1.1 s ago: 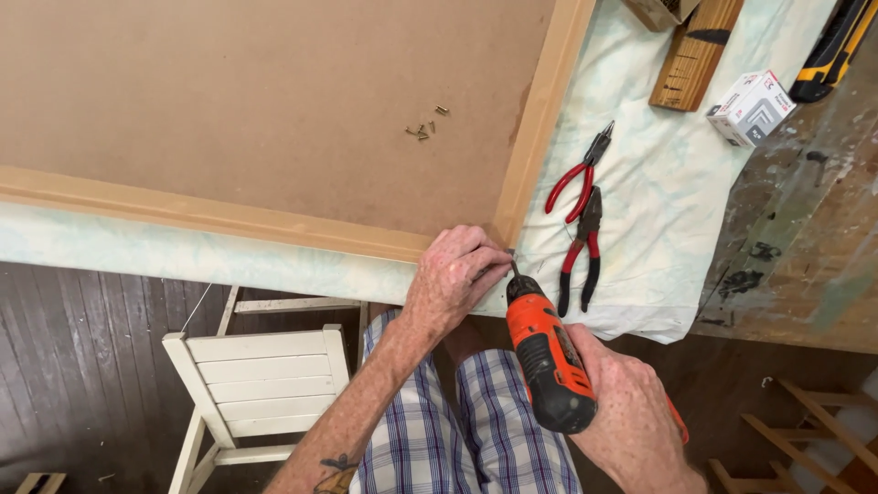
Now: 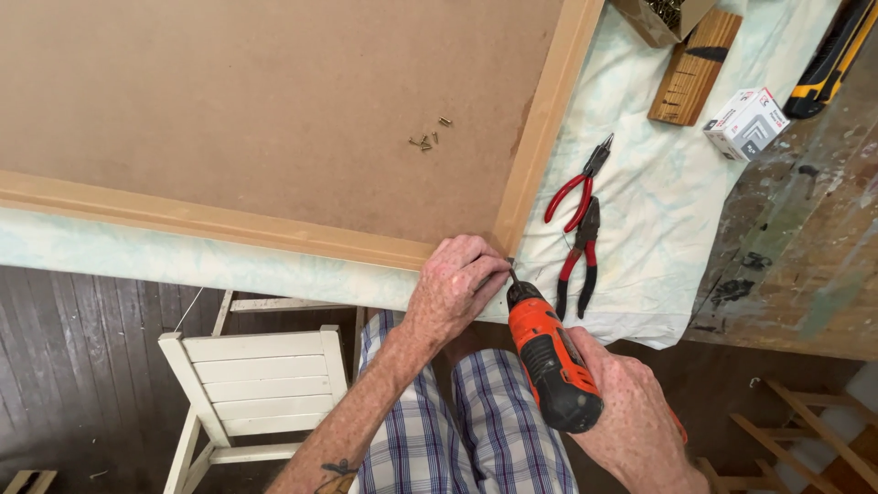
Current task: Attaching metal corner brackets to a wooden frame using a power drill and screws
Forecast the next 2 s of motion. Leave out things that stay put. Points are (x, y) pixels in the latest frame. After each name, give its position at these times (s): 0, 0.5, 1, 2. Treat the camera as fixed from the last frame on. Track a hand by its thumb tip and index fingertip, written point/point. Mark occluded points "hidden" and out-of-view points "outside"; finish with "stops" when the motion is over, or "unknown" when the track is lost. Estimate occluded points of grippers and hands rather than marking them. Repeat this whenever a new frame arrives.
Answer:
orange and black cordless drill: (550, 357) (557, 348) (557, 346) (565, 337)
left hand: (509, 271)/(502, 267) (508, 270)/(503, 245) (509, 268)/(505, 238) (506, 263)/(510, 259)
right hand: (547, 385)/(559, 352) (556, 376)/(559, 359) (564, 372)/(563, 361) (557, 366)/(562, 337)

